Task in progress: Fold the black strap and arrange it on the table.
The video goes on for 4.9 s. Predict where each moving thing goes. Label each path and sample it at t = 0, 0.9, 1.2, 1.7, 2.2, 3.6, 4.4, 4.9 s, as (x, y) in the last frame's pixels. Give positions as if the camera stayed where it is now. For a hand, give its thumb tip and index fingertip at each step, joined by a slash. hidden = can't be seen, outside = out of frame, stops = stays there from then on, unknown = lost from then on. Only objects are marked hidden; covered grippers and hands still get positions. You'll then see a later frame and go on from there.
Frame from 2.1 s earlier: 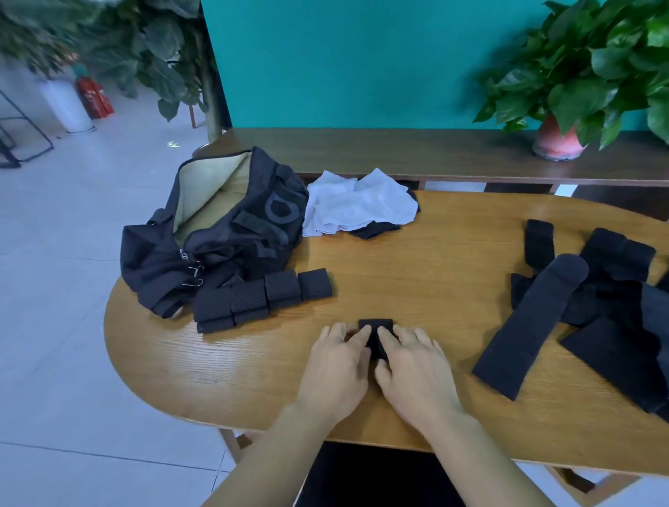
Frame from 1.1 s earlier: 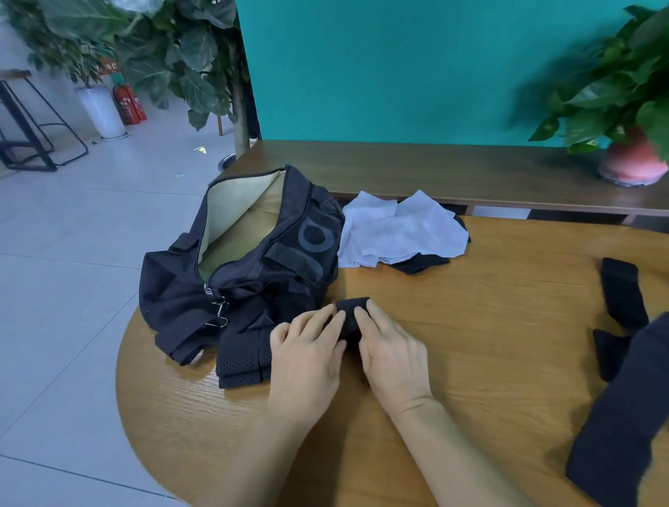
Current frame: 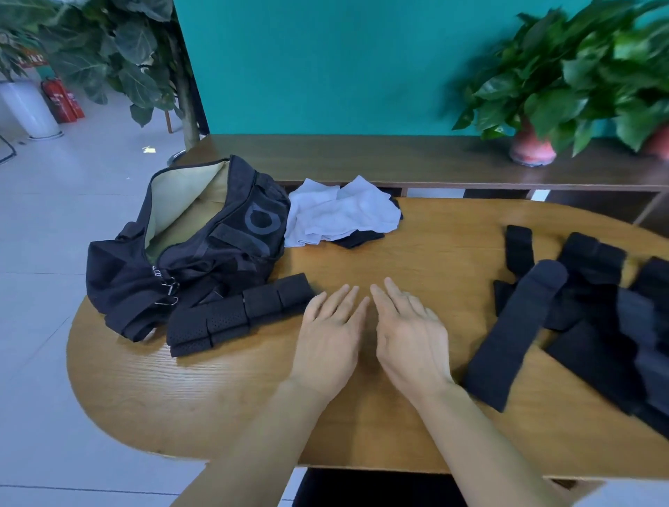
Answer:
black strap with rounded tip: (515, 333) (483, 352) (470, 357) (464, 352) (455, 348) (444, 331) (443, 337) (439, 336)
left hand: (351, 326)/(361, 303) (473, 418)/(463, 391) (458, 398)/(449, 379) (465, 416)/(456, 388) (457, 408)/(452, 388) (437, 366)/(434, 336) (436, 380)/(439, 366) (425, 359)/(423, 375)
right hand: (392, 318)/(379, 294) (482, 407)/(472, 368) (492, 357)/(478, 329) (477, 363)/(447, 328) (477, 329)/(448, 289) (464, 362)/(478, 379) (468, 394)/(453, 364) (456, 358)/(460, 338)

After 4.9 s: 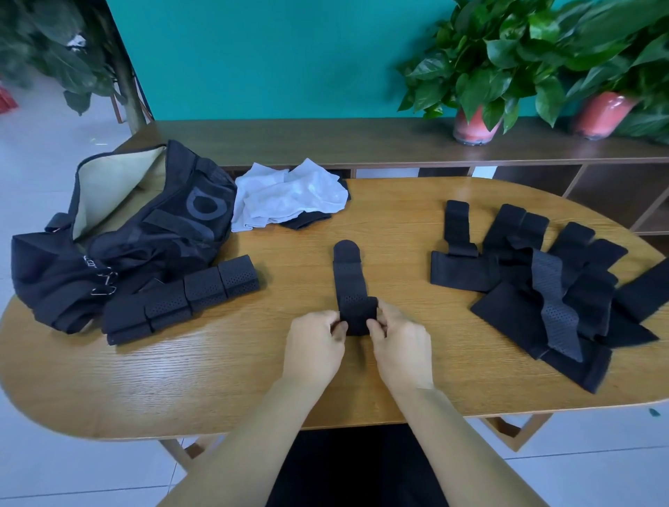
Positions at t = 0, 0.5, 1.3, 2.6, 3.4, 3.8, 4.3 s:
black strap with rounded tip: (353, 298) (350, 296) (352, 303) (347, 300) (350, 324) (351, 317) (350, 304)
left hand: (342, 320)/(342, 335) (343, 315)/(339, 313) (343, 333)/(354, 309) (339, 316)/(339, 290) (335, 351)/(342, 313) (339, 325)/(332, 333) (336, 302)/(324, 324)
right hand: (370, 316)/(374, 299) (364, 322)/(368, 306) (369, 339)/(358, 310) (360, 331)/(361, 308) (361, 350)/(355, 311) (362, 325)/(367, 304) (366, 301)/(367, 314)

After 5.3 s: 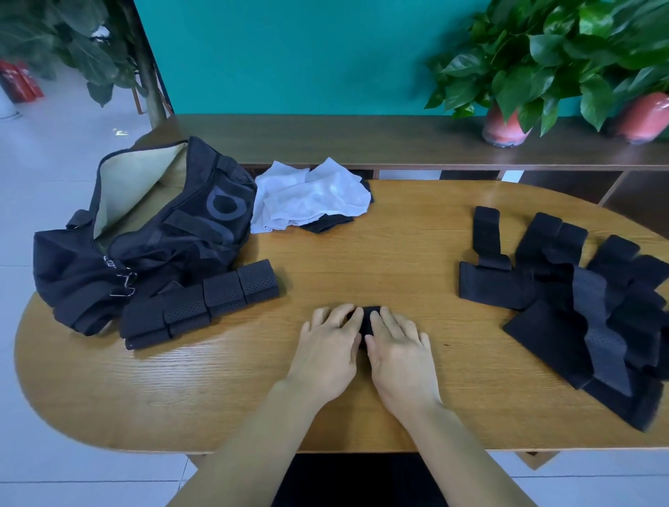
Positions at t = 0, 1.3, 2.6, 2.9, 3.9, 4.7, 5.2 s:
black strap with rounded tip: (369, 322) (147, 296) (183, 292) stops
black perforated strap with rounded tip: (600, 329) (600, 329) (600, 329) (600, 329) (585, 316) (464, 341) (444, 327)
left hand: (358, 327)/(361, 297) (165, 309)/(169, 283) (375, 310)/(379, 293) (474, 338)/(484, 308) (484, 350)/(517, 343) (425, 389)/(428, 362) (434, 373)/(430, 357)
right hand: (371, 344)/(379, 321) (178, 298)/(175, 271) (400, 310)/(400, 288) (524, 332)/(508, 302) (561, 346)/(569, 335) (478, 344)/(475, 331) (442, 350)/(424, 336)

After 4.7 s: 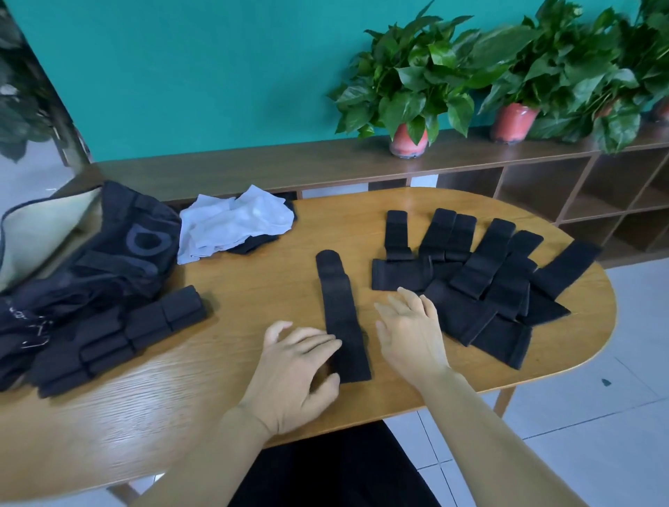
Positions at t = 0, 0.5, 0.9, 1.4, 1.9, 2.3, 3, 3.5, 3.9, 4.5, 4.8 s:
black perforated strap with rounded tip: (341, 316) (339, 316) (335, 312) (335, 313) (335, 315) (333, 305) (337, 301) (334, 298) (319, 316) (315, 312) (314, 310)
left hand: (334, 371)/(340, 349) (345, 357)/(345, 346) (342, 362)/(342, 348) (327, 339)/(335, 332) (326, 376)/(336, 333) (330, 330)/(323, 301) (328, 338)/(329, 311) (338, 343)/(339, 309) (314, 352)/(323, 333) (309, 326)/(298, 303) (305, 325)/(301, 310)
right hand: (386, 327)/(382, 316) (356, 338)/(341, 330) (352, 300)/(327, 277) (365, 293)/(341, 271) (360, 370)/(343, 325) (349, 326)/(356, 302) (349, 319)/(355, 302) (350, 340)/(342, 325) (342, 355)/(334, 331) (336, 324)/(339, 315) (333, 325)/(336, 311)

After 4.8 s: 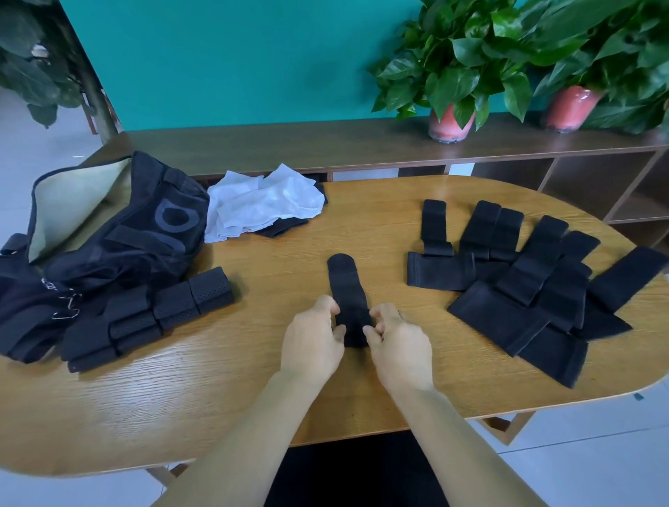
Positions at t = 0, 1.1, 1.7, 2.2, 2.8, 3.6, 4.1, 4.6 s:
black perforated strap with rounded tip: (349, 303) (341, 310) (337, 303) (337, 297) (337, 324) (319, 317) (320, 318) (288, 332)
left hand: (339, 318)/(335, 302) (334, 332)/(337, 322) (328, 316)/(322, 307) (336, 316)/(339, 293) (323, 331)/(332, 324) (307, 313)/(304, 305) (313, 319)/(314, 299) (291, 351)/(303, 316)
right hand: (369, 320)/(372, 306) (360, 332)/(363, 331) (359, 310)/(362, 295) (360, 333)/(351, 315) (357, 336)/(350, 320) (342, 305)/(345, 292) (340, 321)/(331, 305) (308, 336)/(303, 305)

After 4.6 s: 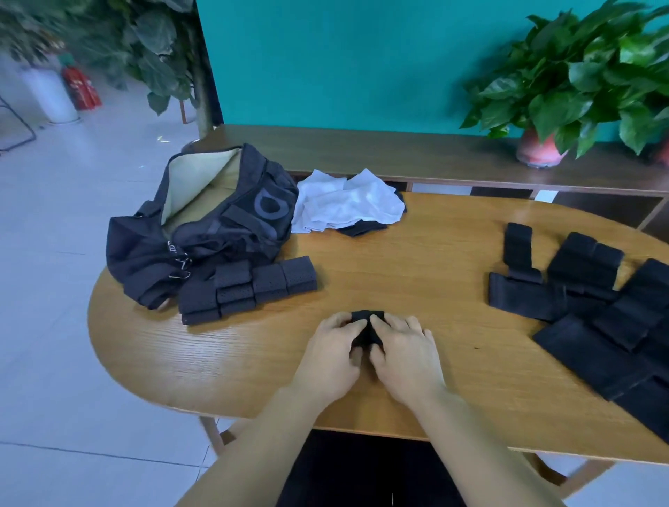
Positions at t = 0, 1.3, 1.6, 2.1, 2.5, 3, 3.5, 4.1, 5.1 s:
black perforated strap with rounded tip: (367, 325) (252, 278) (253, 280) (253, 279) (254, 278) (243, 276) (232, 274) stops
black L-shaped wrist wrap: (523, 276) (523, 276) (523, 276) (523, 276) (523, 276) (523, 276) (523, 276) (493, 270) (428, 311)
left hand: (356, 344)/(370, 313) (223, 301)/(217, 283) (224, 308)/(217, 289) (233, 294)/(227, 273) (233, 292)/(226, 268) (278, 299)/(275, 254) (425, 308)/(430, 275) (499, 303)/(499, 284) (419, 358)/(425, 346)
right hand: (374, 333)/(371, 302) (248, 290)/(252, 270) (254, 298)/(250, 273) (254, 298)/(249, 273) (255, 296)/(250, 270) (296, 293)/(286, 265) (444, 321)/(446, 287) (535, 322)/(538, 303) (442, 326)/(431, 317)

